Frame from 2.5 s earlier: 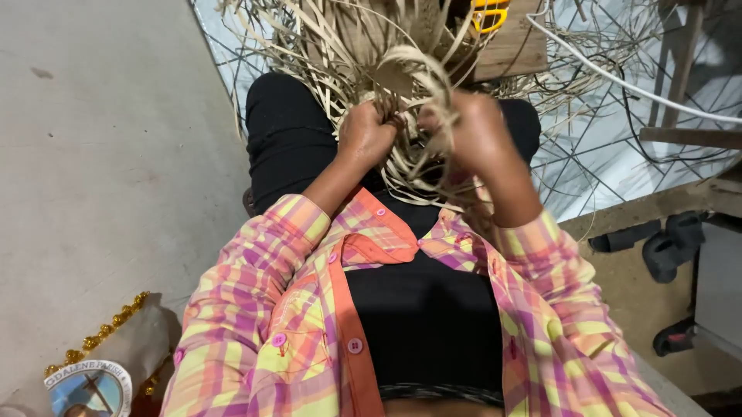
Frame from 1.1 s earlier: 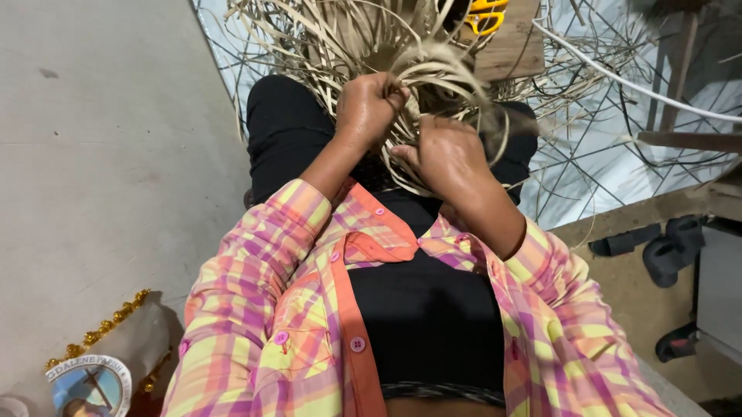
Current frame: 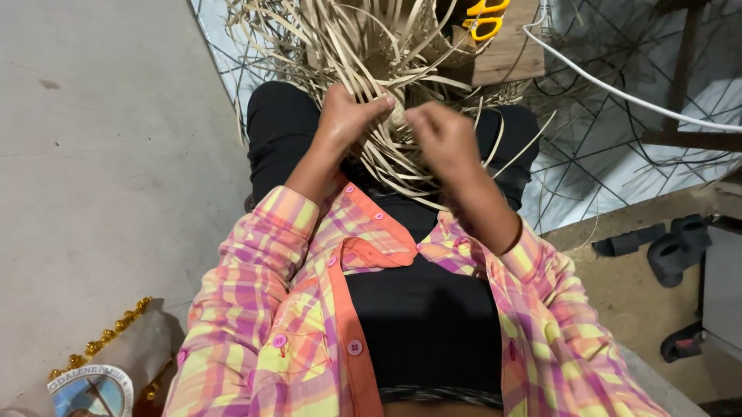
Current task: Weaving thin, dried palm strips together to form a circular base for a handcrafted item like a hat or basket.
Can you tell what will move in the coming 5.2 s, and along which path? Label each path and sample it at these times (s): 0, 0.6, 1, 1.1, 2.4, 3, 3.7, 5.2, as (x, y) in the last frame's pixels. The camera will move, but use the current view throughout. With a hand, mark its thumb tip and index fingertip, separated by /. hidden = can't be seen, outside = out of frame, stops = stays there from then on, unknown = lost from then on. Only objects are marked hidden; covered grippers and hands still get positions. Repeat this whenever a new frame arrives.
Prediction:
partly woven palm-strip piece: (392, 87) (388, 80) (386, 80) (383, 81) (393, 80) (388, 85) (384, 84) (369, 85)
left hand: (392, 108)/(385, 100) (390, 106)/(386, 108) (393, 114)/(388, 117) (400, 119)/(391, 118) (393, 104)/(382, 108) (366, 71)/(354, 102) (372, 134)/(365, 119) (379, 122)/(378, 124)
right hand: (409, 118)/(409, 120) (414, 83)/(405, 69) (400, 80)/(394, 71) (395, 75)/(387, 72) unknown

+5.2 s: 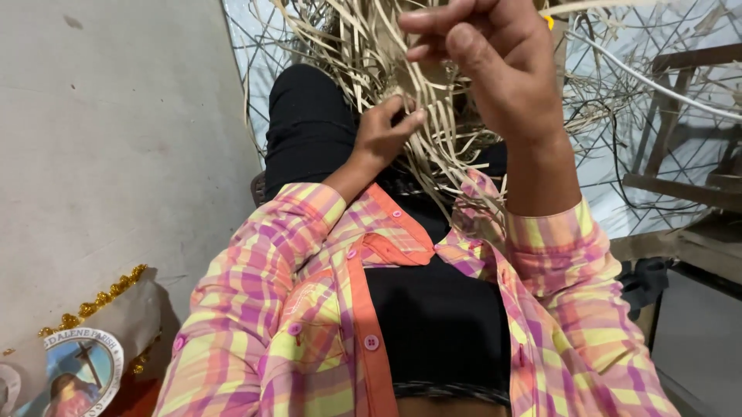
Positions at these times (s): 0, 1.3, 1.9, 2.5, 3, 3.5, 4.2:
left hand: (418, 117)/(416, 119) (405, 124)/(401, 121) (402, 123)/(398, 123) (399, 123)/(394, 125) (394, 126)/(399, 123) (376, 127)/(395, 123) (406, 122)/(409, 116)
right hand: (443, 46)/(443, 27) (471, 98)/(429, 78) (451, 112)/(421, 81) (448, 112)/(426, 84) (443, 115)/(424, 88) (448, 117)/(439, 111) (416, 103)/(419, 100)

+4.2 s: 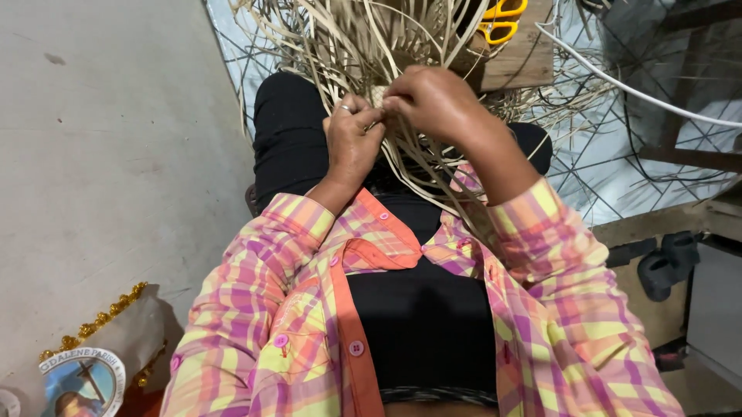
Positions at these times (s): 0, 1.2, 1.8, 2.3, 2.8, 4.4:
left hand: (384, 124)/(387, 119) (379, 118)/(381, 117) (384, 123)/(384, 119) (375, 117)/(375, 108) (379, 100)/(378, 103) (399, 122)/(393, 121)
right hand: (389, 106)/(392, 102) (396, 175)/(393, 175) (400, 103)/(402, 107) (373, 59)/(363, 48) (399, 139)/(405, 136) unknown

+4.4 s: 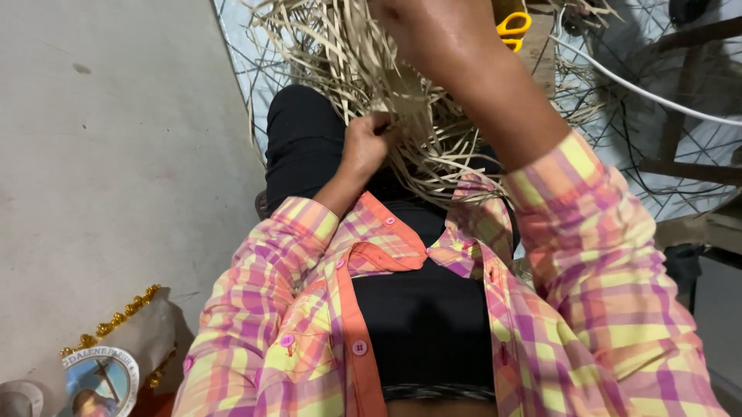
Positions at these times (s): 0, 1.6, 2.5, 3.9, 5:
partly woven palm-strip piece: (400, 93) (406, 84) (403, 70) (388, 95) (398, 93)
left hand: (403, 132)/(397, 131) (412, 121)/(405, 121) (380, 114)/(374, 112) (164, 46)/(163, 49) (379, 132)/(384, 128)

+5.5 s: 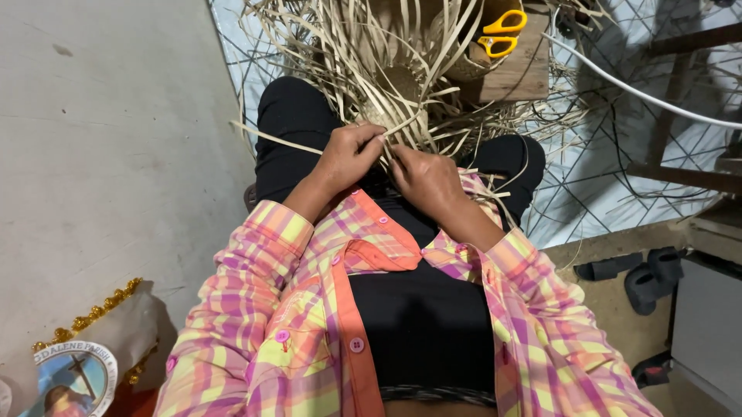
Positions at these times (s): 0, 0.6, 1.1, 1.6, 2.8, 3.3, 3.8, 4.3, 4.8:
left hand: (382, 138)/(390, 133) (389, 141)/(393, 138) (392, 147)/(396, 144) (391, 149)/(393, 145) (392, 145)/(396, 149) (393, 143)/(399, 146) (395, 139)/(402, 137) (374, 142)/(386, 143) (402, 132)/(396, 132)
right hand: (395, 161)/(396, 156) (407, 152)/(410, 162) (441, 124)/(444, 116) (413, 114)/(408, 76) (407, 170)/(411, 167) (432, 142)/(435, 141) (412, 155)/(412, 152) (407, 153)/(409, 153) (414, 154)/(422, 153)

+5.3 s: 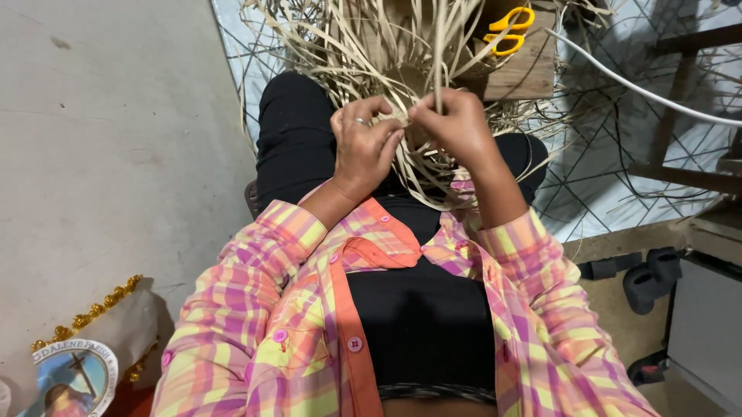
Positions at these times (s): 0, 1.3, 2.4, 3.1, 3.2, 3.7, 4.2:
left hand: (401, 127)/(396, 129) (404, 126)/(409, 118) (407, 137)/(406, 127) (408, 145)/(401, 141) (406, 146)/(396, 146) (401, 125)/(402, 116) (403, 122)/(406, 125)
right hand: (415, 114)/(416, 116) (448, 177)/(438, 165) (416, 113)/(413, 116) (404, 107)/(401, 105) (399, 96)/(394, 95) (415, 153)/(421, 150) (416, 149)/(421, 139)

